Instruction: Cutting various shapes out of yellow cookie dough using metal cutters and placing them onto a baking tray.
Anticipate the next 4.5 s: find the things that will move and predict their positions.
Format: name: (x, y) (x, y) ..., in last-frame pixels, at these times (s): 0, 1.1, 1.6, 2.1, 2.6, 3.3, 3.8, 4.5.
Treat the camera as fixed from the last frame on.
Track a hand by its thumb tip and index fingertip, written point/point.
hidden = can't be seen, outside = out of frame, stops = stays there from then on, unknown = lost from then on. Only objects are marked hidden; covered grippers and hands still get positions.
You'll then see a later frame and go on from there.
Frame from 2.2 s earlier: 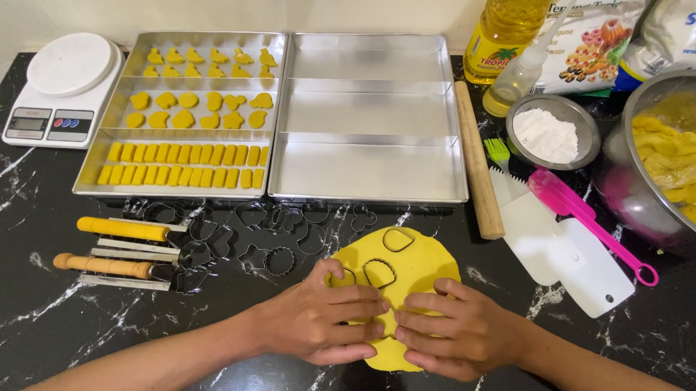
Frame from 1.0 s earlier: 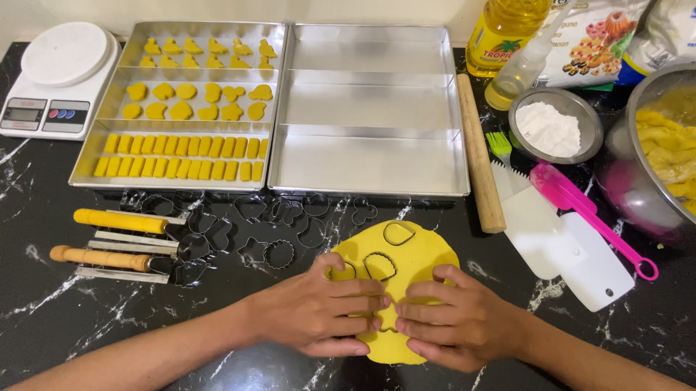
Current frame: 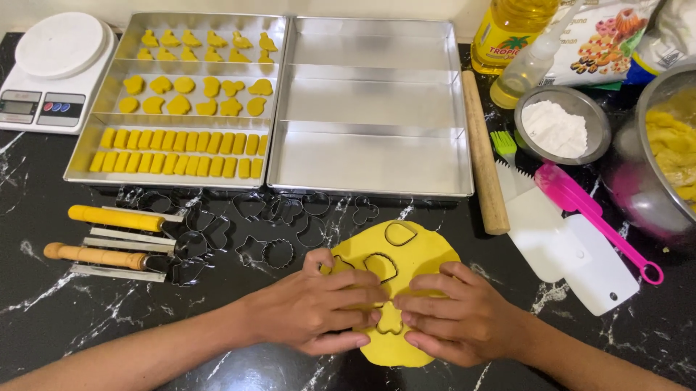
three-lobed metal cookie cutter: (365, 211) (362, 215) (429, 266) (427, 314) (430, 313) stops
left hand: (363, 344)/(367, 322) (313, 236)/(334, 216) (329, 244)/(343, 233) (390, 312)/(403, 303) (388, 305)/(399, 290) (391, 313)/(400, 300) (398, 344)/(421, 326) (398, 342)/(421, 323)
right hand: (412, 338)/(408, 320) (373, 227)/(374, 222) (440, 286)/(443, 272) (436, 332)/(437, 320) (436, 336)/(432, 299) (443, 333)/(435, 301) (472, 320)/(453, 316) (469, 324)/(451, 319)

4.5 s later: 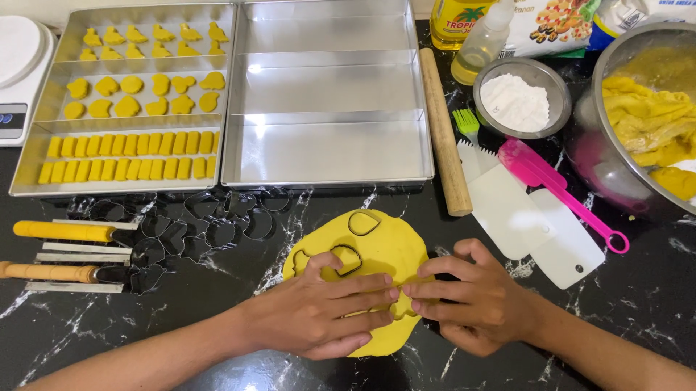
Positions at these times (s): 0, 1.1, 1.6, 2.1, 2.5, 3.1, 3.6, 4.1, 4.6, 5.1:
left hand: (366, 337)/(389, 316) (371, 354)/(386, 314) (368, 333)/(381, 305) (357, 298)/(363, 281) (354, 289)/(359, 272) (367, 348)/(388, 319) (367, 348)/(381, 316) (369, 351)/(379, 318) (370, 356)/(381, 320) (367, 342)/(379, 311)
right hand: (440, 311)/(420, 308) (444, 317)/(415, 305) (414, 323)/(398, 283) (412, 320)/(396, 287) (401, 324)/(388, 310) (414, 322)/(397, 288) (412, 323)/(398, 288) (421, 314)/(412, 301) (422, 323)/(411, 300) (425, 304)/(410, 282)

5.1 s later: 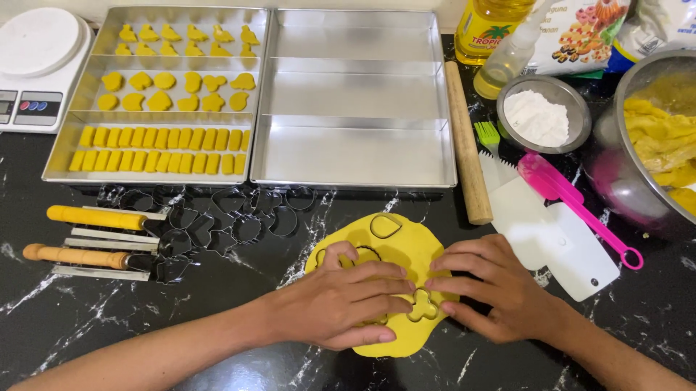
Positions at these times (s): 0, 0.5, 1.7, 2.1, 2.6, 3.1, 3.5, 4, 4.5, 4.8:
cupcake-shaped metal cookie cutter: hidden hidden hidden hidden hidden (294, 187) (293, 190) (270, 216) stops
left hand: (391, 339)/(403, 311) (289, 216)/(288, 197) (209, 193)/(201, 197) (228, 194)/(226, 200) (227, 193)/(230, 188) (255, 181)/(263, 165) (258, 178)/(269, 162) (218, 194)/(213, 184) (189, 181)/(183, 187) (195, 192)/(188, 199)
right hand: (445, 307)/(433, 285) (377, 249)/(363, 229) (303, 218)/(294, 210) (295, 222)/(291, 212) (312, 220)/(310, 210) (297, 181)/(301, 170) (296, 187)/(299, 172) (291, 199)/(288, 191) (280, 216)/(280, 204) (278, 217)/(277, 206)

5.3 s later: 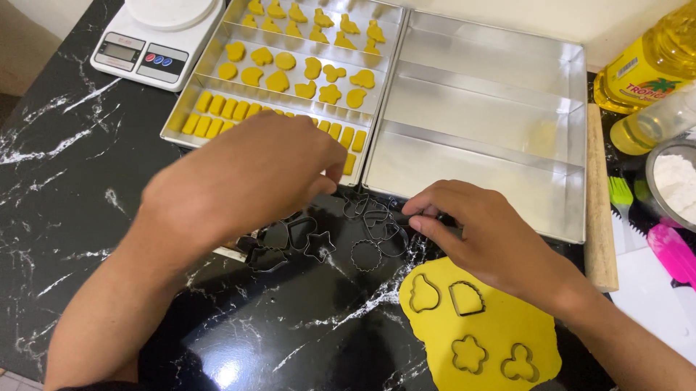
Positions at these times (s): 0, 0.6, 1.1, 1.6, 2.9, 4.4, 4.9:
cupcake-shaped metal cookie cutter: (378, 224) (378, 224) hidden hidden (360, 228) (397, 224) (406, 211)
left hand: (327, 189)/(324, 183) (362, 219)/(354, 218) (344, 209)/(332, 212) (346, 195)/(343, 195) (337, 188)/(333, 188) (381, 199)/(365, 197) (406, 203)/(397, 184)
right hand: (412, 225)/(409, 215) (433, 234)/(412, 210) (419, 243)/(411, 228) (418, 258)/(373, 231) (383, 266)/(366, 241) (404, 226)/(409, 228) (416, 221)/(420, 221)

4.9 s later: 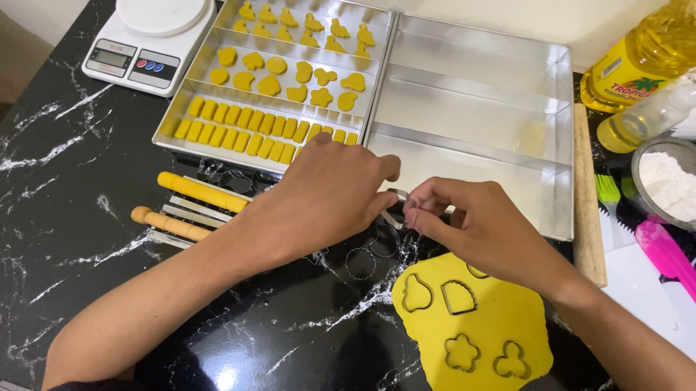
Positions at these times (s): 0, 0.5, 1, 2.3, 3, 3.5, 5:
cupcake-shaped metal cookie cutter: (395, 209) (397, 204) (419, 211) (518, 296) (512, 299) (514, 301) (516, 303)
left hand: (393, 200)/(385, 182) (391, 210)/(366, 201) (408, 204)/(388, 199) (476, 334)/(484, 285) (458, 327)/(470, 270) (491, 347)/(486, 279) (495, 355)/(502, 307)
right hand: (404, 218)/(409, 218) (413, 213)/(414, 199) (421, 196)/(415, 190) (525, 327)/(521, 275) (514, 329)/(514, 272) (516, 328)/(517, 276) (545, 316)/(527, 303)

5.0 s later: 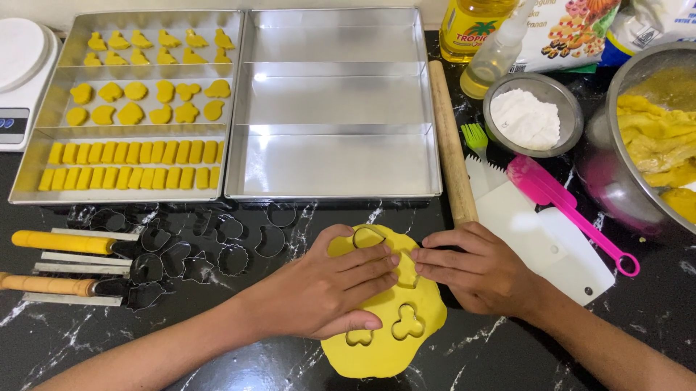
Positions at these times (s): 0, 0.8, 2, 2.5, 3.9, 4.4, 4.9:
left hand: (381, 326)/(390, 278) (376, 313)/(389, 277) (372, 306)/(385, 273) (376, 319)/(380, 275) (374, 320)/(382, 278) (374, 324)/(388, 283) (379, 329)/(395, 286)
right hand: (438, 274)/(419, 267) (441, 273)/(421, 267) (406, 289)/(401, 248) (408, 290)/(402, 253) (422, 298)/(417, 282) (422, 277)/(413, 252) (418, 274)/(408, 254)

